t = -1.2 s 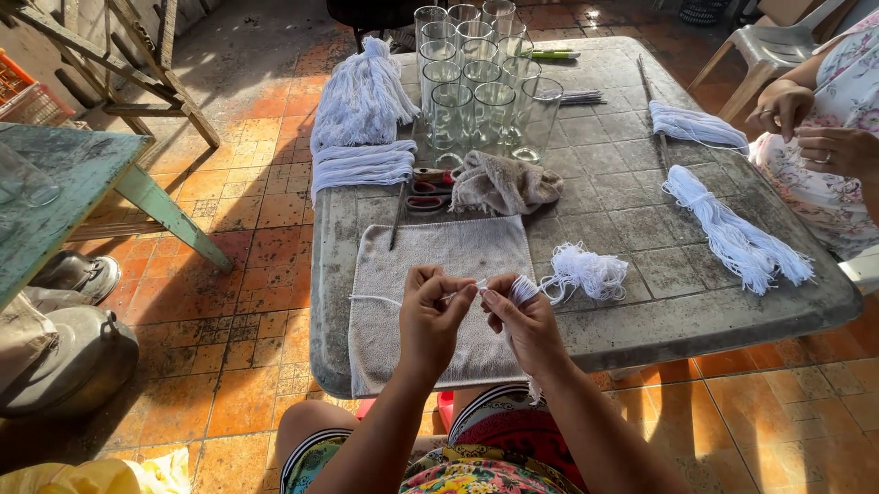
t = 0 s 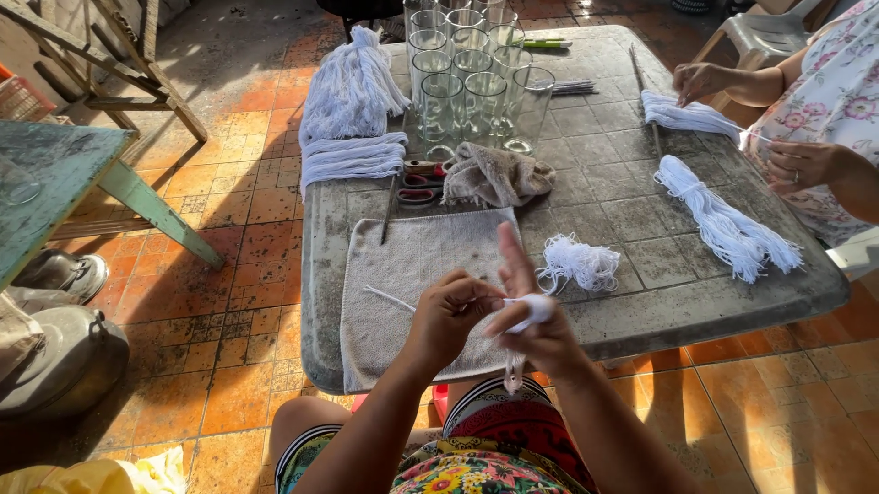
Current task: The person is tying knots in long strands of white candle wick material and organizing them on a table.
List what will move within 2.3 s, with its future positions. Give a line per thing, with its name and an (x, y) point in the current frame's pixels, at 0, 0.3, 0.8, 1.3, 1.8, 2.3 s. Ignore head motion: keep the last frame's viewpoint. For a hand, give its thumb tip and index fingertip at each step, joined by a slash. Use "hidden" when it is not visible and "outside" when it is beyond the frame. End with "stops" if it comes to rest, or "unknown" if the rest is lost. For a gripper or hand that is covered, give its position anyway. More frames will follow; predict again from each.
long bundle of white wicks: (527, 318) (710, 308) (578, 260) (573, 322) (605, 310) (625, 295)
tangled clump of white string: (578, 263) (578, 263) (542, 257) (529, 276) (574, 251) (581, 260)
single white wick strand: hidden hidden hidden hidden (417, 243) (347, 308)
left hand: (502, 298)/(503, 294) (482, 318)/(482, 313) (485, 290)/(486, 285) (486, 279)/(487, 270) (343, 252)/(343, 257) (366, 274)/(367, 272)
right hand: (504, 331)/(502, 325) (772, 225)/(828, 177) (543, 265)/(550, 256) (537, 283)/(536, 272) (596, 260)/(595, 249) (612, 247)/(606, 244)

